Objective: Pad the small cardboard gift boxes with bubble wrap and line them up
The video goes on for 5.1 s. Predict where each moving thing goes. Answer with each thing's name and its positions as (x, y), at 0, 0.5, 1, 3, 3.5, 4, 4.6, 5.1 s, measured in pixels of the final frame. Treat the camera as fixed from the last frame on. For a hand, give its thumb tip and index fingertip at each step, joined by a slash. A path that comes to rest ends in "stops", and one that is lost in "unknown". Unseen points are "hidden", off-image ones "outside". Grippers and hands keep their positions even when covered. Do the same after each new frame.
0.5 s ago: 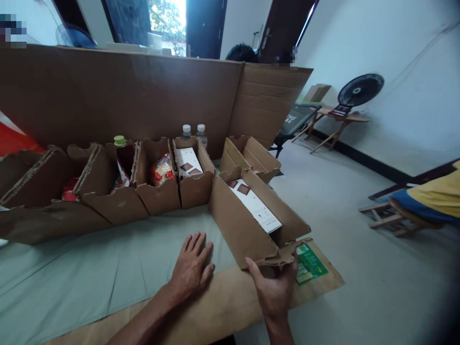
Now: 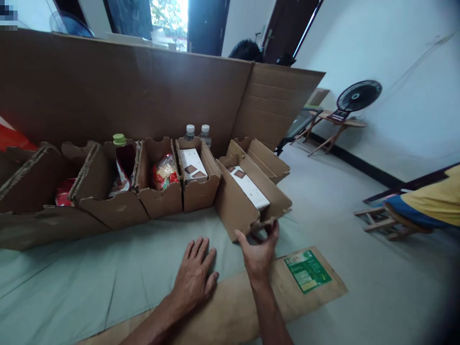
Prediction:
cardboard box with white carton: (250, 194) (231, 171) stops
cardboard box with white carton: (197, 173) (197, 173) (196, 172) (125, 224) stops
left hand: (211, 272)/(216, 250) (212, 274)/(215, 250) (215, 273)/(216, 251) outside unknown
right hand: (237, 224)/(271, 215) (222, 222)/(228, 206) (198, 195)/(196, 177) unknown

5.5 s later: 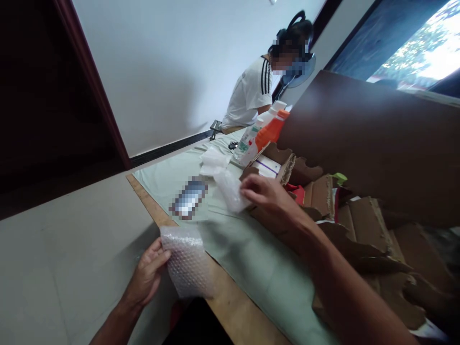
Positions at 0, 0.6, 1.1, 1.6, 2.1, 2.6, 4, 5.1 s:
cardboard box with white carton: (392, 307) (392, 307) (392, 307) (392, 307) (392, 307) (392, 307) outside outside
bubble wrap sheet: (188, 262) (220, 168) (219, 182) stops
bubble wrap sheet: (231, 190) (267, 275) (293, 310) outside outside outside outside outside
left hand: (175, 249)/(177, 239) (228, 154)/(229, 144) (276, 306)/(263, 273) outside outside (288, 327)/(279, 297) outside/(358, 311) (331, 326)/(339, 291)
right hand: (240, 192)/(239, 194) (286, 274)/(275, 267) (303, 308)/(286, 295) outside outside outside outside outside

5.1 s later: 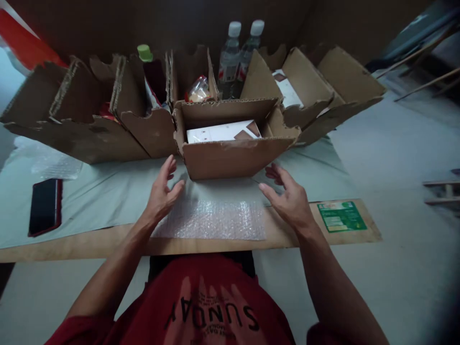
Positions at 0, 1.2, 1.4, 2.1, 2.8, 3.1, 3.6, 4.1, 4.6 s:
bubble wrap sheet: (212, 219) (179, 217) (176, 218) (169, 192) (163, 199) (165, 205) (165, 209) (172, 222) (302, 127)
left hand: (181, 182)/(174, 157) (148, 173)/(148, 157) (149, 201)/(159, 181) (167, 212)/(156, 191) (165, 226)/(163, 212) (160, 216)/(159, 203) (155, 212)/(154, 200) (168, 227)/(171, 215) (191, 214)/(189, 191)
right hand: (260, 184)/(266, 166) (205, 249)/(207, 218) (198, 250)/(199, 221) (192, 223)/(181, 219) (183, 222)/(175, 219) (180, 222)/(174, 213) (175, 218)/(168, 207) (178, 232)/(178, 216) (294, 142)/(306, 119)

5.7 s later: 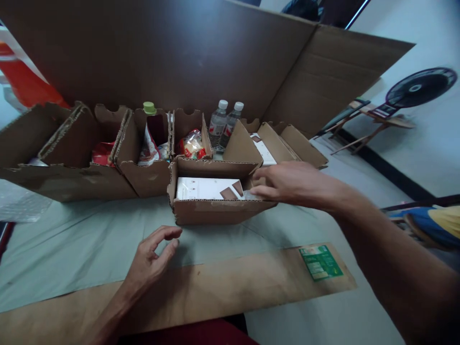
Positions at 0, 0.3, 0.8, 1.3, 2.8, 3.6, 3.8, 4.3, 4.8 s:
cardboard box with white carton: (217, 194) (217, 194) (162, 232) (198, 245) (231, 163) (226, 145) stops
cardboard box with snack bag: (191, 139) (191, 139) (191, 139) (191, 139) (191, 139) (191, 139) (193, 150) (233, 230) (247, 225)
left hand: (175, 239)/(180, 233) (174, 228)/(166, 203) (132, 277)/(117, 244) (157, 284)/(149, 254) (212, 205)/(208, 189) (191, 236)/(194, 220) (176, 249)/(182, 239) (162, 258)/(161, 237) (204, 265)/(198, 228)

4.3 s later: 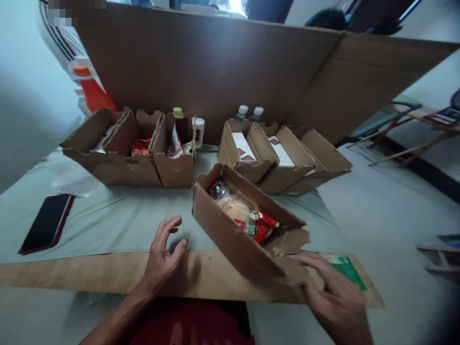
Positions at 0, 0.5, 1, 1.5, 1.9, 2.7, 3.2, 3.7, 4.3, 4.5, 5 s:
cardboard box with snack bag: (246, 222) (264, 223) (258, 195) (256, 192) stops
bubble wrap sheet: (75, 181) (75, 181) (75, 181) (75, 181) (71, 175) (155, 245) (198, 242) (208, 243) (196, 252) stops
left hand: (182, 237)/(182, 219) (217, 250)/(214, 217) (218, 229)/(210, 200) (138, 230)/(144, 217) (55, 184)/(56, 180) (154, 258)/(155, 250) (173, 252)/(181, 247) (177, 237)/(184, 235) (163, 250)/(159, 231) (155, 250)/(151, 230) (154, 253)/(152, 243)
right hand: (299, 262)/(287, 254) (291, 266)/(294, 248) (272, 228)/(274, 218) (218, 250)/(217, 238) (152, 276)/(137, 274) (150, 264)/(159, 227) (235, 237)/(231, 228) (235, 252)/(231, 245) (227, 242)/(225, 240) (229, 244)/(226, 236) (233, 246)/(230, 238)

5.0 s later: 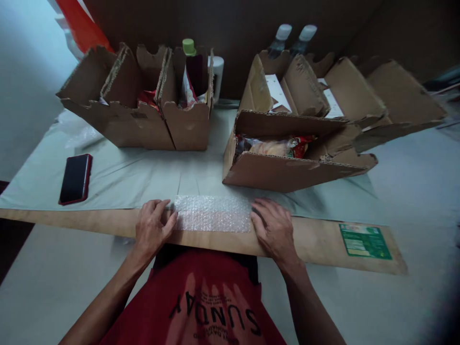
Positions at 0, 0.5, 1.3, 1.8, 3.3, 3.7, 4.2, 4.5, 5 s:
cardboard box with snack bag: (292, 153) (292, 153) (292, 153) (292, 153) (292, 153) (292, 153) (292, 153) (292, 153) (285, 162)
bubble wrap sheet: (213, 214) (207, 224) (197, 199) (193, 205) (353, 171) (314, 169) (300, 177) (311, 175) (311, 175)
left hand: (174, 211)/(171, 203) (168, 206)/(168, 209) (189, 215)/(191, 198) (184, 223)/(192, 209) (223, 213)/(220, 196) (221, 196)/(224, 194) (223, 194)/(226, 191) (220, 194)/(223, 190) (246, 189)/(232, 159)
right hand: (253, 210)/(250, 203) (234, 236)/(234, 214) (218, 231)/(217, 209) (207, 217)/(199, 214) (377, 185)/(379, 166) (340, 162)/(332, 170) (316, 171)/(312, 181) unknown

